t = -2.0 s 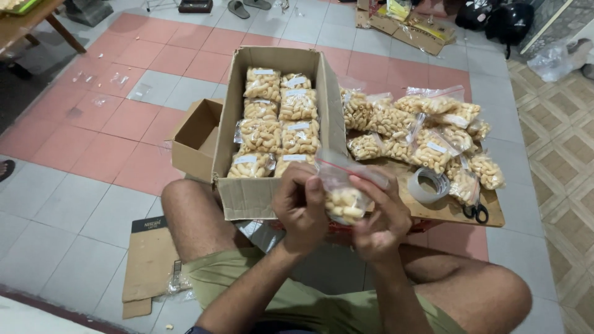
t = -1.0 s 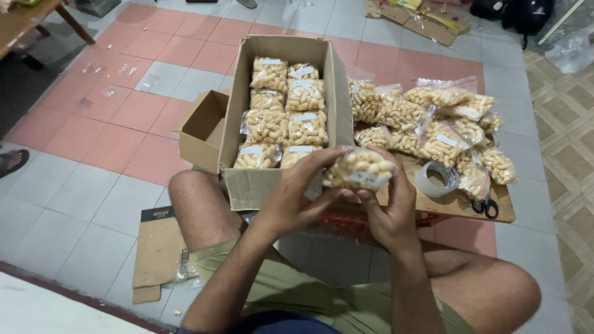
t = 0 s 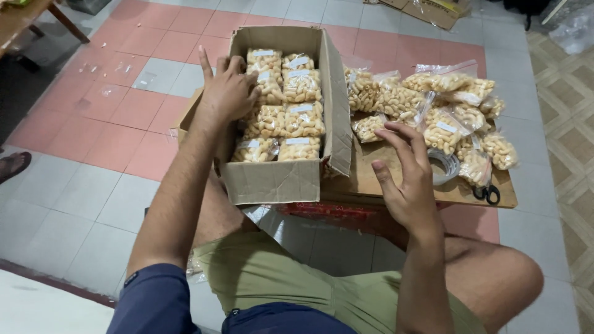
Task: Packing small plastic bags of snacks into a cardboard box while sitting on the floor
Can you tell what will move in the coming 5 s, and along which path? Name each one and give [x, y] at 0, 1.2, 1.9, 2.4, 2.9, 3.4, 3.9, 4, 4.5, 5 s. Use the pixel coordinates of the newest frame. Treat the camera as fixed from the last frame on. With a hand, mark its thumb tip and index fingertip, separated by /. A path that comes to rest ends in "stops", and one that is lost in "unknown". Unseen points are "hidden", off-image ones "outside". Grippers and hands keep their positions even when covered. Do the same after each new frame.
clear zip bag of snacks: hidden hidden [350, 147] [421, 131] [410, 137] [398, 152] [393, 158] [392, 158] [393, 159] [389, 164]
left hand: [261, 87]/[256, 83] [330, 125]/[331, 113] [339, 133]/[331, 113] [353, 119]/[352, 90] [379, 149]/[371, 124] [380, 154]/[379, 125] [372, 153]/[380, 138] [370, 156]/[380, 137] [385, 154]/[376, 143] [370, 155]/[382, 137]
right hand: [375, 158]/[375, 130] [373, 152]/[367, 149] [364, 166]/[358, 143] [428, 144]/[407, 128] [394, 156]/[388, 147] [390, 159]/[386, 144] [399, 151]/[391, 145] [397, 151]/[389, 146] [409, 145]/[394, 148] [402, 154]/[394, 144]

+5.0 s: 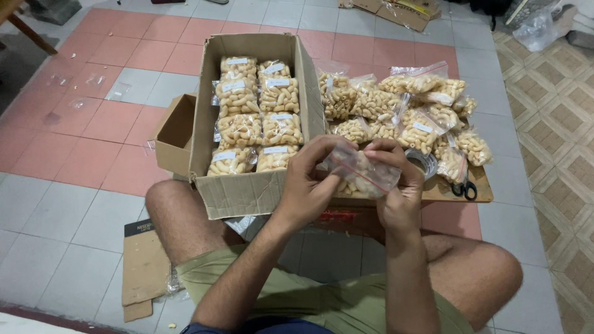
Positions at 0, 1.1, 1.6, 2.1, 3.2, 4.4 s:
clear zip bag of snacks: [362, 173] [370, 170] [368, 173] [369, 156] [252, 176] [262, 66]
left hand: [343, 165]/[352, 147] [337, 180]/[359, 212] [360, 199]/[363, 194] [353, 175]/[343, 145] [233, 187]/[238, 138] [218, 159]/[222, 150]
right hand: [374, 162]/[366, 153] [367, 175]/[377, 148] [372, 185]/[380, 148] [386, 176]/[383, 143] [254, 220]/[274, 153] [260, 63]/[258, 53]

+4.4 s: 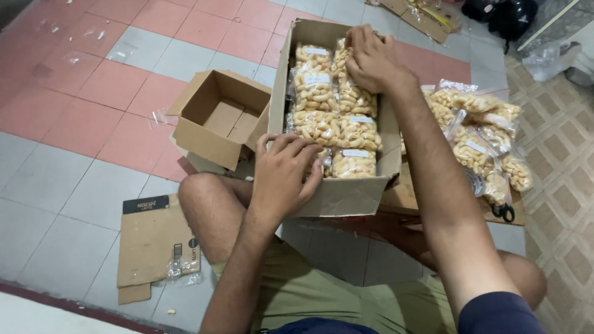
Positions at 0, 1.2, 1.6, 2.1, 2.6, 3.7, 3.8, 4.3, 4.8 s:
clear zip bag of snacks: [406, 140] [406, 140] [406, 140] [454, 157] [474, 190] [487, 199] [485, 203] [468, 198] [483, 200]
large open cardboard box: [334, 119] [336, 124] [346, 123] stops
left hand: [320, 159]/[319, 149] [316, 166]/[321, 156] [443, 196]/[443, 171] [419, 182]/[400, 170] [486, 194]/[491, 168] [502, 197]/[515, 186] [498, 200]/[511, 189] [500, 196]/[509, 177] [508, 202]/[504, 177]
right hand: [349, 57]/[346, 45] [480, 173]/[472, 168] [427, 175]/[426, 153] [467, 166]/[483, 154] [514, 196]/[541, 168] [543, 214]/[501, 166] [552, 224]/[499, 168] [503, 197]/[481, 169] [523, 194]/[520, 180]

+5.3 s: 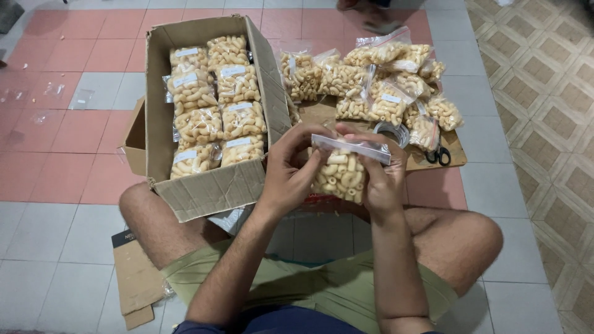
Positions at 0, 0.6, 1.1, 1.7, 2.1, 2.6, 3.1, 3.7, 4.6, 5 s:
clear zip bag of snacks: [345, 168] [342, 167] [344, 171] [339, 158] [343, 164] [343, 163] [325, 121] [378, 156] [360, 165] [355, 162]
left hand: [323, 145]/[331, 135] [322, 142]/[329, 136] [320, 150]/[327, 175] [323, 152]/[322, 188] [342, 214]/[328, 110] [348, 188]/[345, 137] [335, 141]/[313, 93] [338, 167]/[320, 126] [334, 175]/[350, 152] [334, 181]/[343, 151]
right hand: [356, 148]/[347, 139] [352, 148]/[343, 130] [369, 163]/[364, 170] [338, 165]/[369, 178] [341, 176]/[375, 183] [363, 163]/[379, 166] [326, 159]/[334, 128] [360, 184]/[393, 147] [362, 173]/[380, 155] [350, 178]/[376, 150]

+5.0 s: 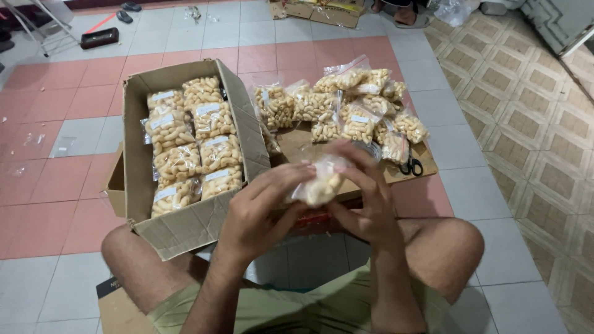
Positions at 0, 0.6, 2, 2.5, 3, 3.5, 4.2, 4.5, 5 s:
clear zip bag of snacks: [320, 182] [276, 186] [190, 87] [188, 88] [196, 88] stops
clear zip bag of snacks: hidden hidden hidden hidden hidden [249, 150] [263, 151] [301, 148] [326, 126]
large open cardboard box: [194, 153] [194, 153] [183, 152] [182, 153] [186, 154] [171, 156] [178, 153] stops
left hand: [306, 202]/[308, 174] [277, 205]/[264, 178] [193, 198]/[184, 183] [193, 197]/[185, 186] [199, 202]/[194, 190] [245, 194]/[246, 175] [246, 181]/[233, 183] stops
right hand: [321, 197]/[338, 169] [272, 208]/[283, 174] [183, 102]/[182, 71] [185, 102]/[175, 73] [209, 129]/[204, 102] [249, 189]/[245, 157] [281, 162]/[273, 151] [306, 148]/[320, 146] [345, 131]/[357, 136]

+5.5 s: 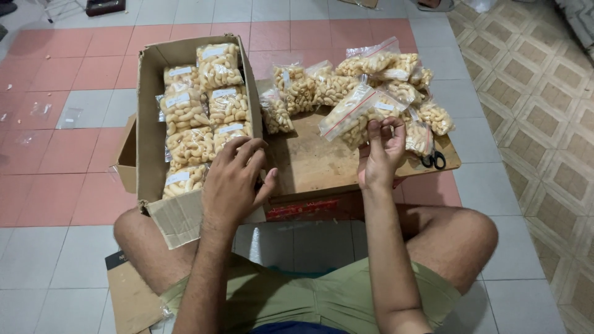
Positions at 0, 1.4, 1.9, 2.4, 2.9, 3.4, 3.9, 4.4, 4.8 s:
clear zip bag of snacks: [353, 116] [332, 133] [304, 154] [309, 143] [313, 139] [325, 157] [327, 162] [341, 157] [340, 155]
left hand: [274, 167]/[260, 167] [281, 167]/[268, 163] [292, 163]/[284, 140] [298, 163]/[285, 140] [300, 163]/[290, 140] [310, 167]/[308, 148] [306, 158]/[304, 151] [322, 177]/[309, 156] [315, 172]/[303, 160]
right hand: [378, 121]/[388, 126] [363, 129]/[332, 125] [343, 147]/[300, 140] [327, 153]/[322, 130] [328, 149]/[326, 134] [347, 144]/[344, 142] [323, 171]/[329, 156] [344, 154]/[342, 150] [346, 162]/[348, 150]

